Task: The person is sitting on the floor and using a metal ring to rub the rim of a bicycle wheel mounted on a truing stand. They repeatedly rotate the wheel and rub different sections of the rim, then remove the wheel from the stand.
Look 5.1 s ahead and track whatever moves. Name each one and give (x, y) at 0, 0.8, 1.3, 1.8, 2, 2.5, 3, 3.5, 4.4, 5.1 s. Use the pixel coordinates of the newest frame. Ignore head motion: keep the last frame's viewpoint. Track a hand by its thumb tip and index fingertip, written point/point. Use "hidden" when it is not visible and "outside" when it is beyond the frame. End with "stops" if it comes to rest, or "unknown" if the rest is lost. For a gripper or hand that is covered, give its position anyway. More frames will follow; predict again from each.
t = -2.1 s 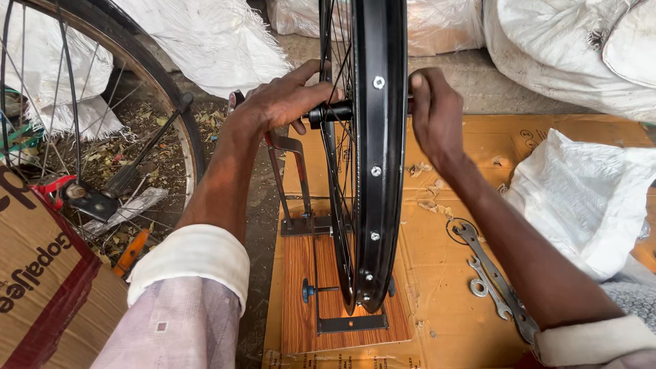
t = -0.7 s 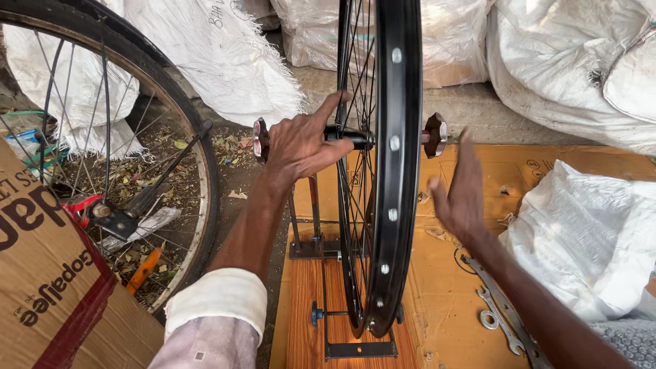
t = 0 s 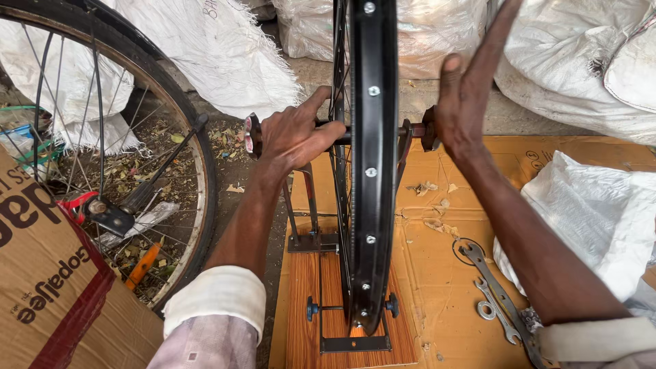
black spoked bicycle wheel without tire: (367, 136) (366, 134) (374, 133) (397, 138) (401, 150) (392, 142) (389, 159) (403, 170) (391, 176) (556, 236)
left hand: (346, 125)/(329, 92) (347, 122)/(332, 90) (350, 114)/(319, 73) (319, 76)/(314, 63) (314, 68)/(308, 64) (320, 68)/(305, 68) (309, 66)/(310, 58) (323, 75)/(322, 81) (332, 81)/(331, 100) (341, 93)/(331, 110)
right hand: (449, 91)/(496, 46) (397, 232)/(408, 191) (370, 191)/(440, 110) (464, 207)/(533, 127) (524, 258)/(611, 159) (518, 262)/(604, 151) (519, 216)/(599, 118) (546, 281)/(622, 186) (564, 308)/(617, 220) (584, 306)/(616, 236)

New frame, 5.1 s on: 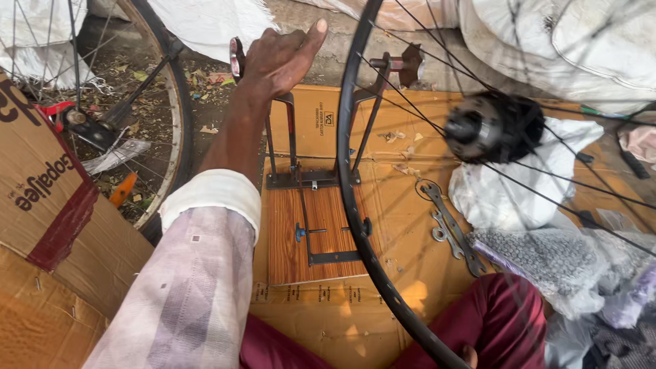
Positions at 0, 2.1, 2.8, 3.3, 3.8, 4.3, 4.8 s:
metal truing stand with wooden base: (316, 179) (317, 170) (322, 172) (280, 166) (286, 165) (300, 153) (261, 137)
left hand: (320, 25)/(308, 47) (326, 215)/(310, 191) (296, 54)/(257, 46) (268, 63)/(278, 51) (298, 79)/(283, 52) (305, 102)/(309, 60) (189, 85)/(225, 77)
right hand: (511, 179)/(539, 127) (501, 182)/(516, 169) (359, 130)/(353, 135) (305, 176)/(301, 167) (292, 171)/(306, 153) (281, 178)/(302, 173) (245, 157)/(260, 149)

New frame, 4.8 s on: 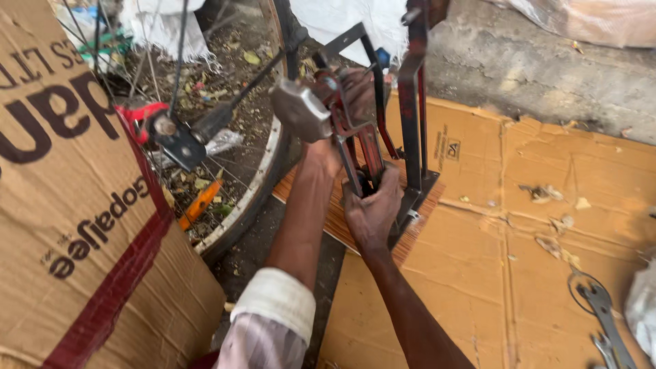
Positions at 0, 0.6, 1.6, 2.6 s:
left hand: (308, 81)/(352, 77) (296, 109)/(317, 101) (414, 355)/(417, 356) (372, 348)/(369, 344)
right hand: (348, 182)/(371, 177) (346, 178)/(376, 163) outside (537, 345)/(576, 342)

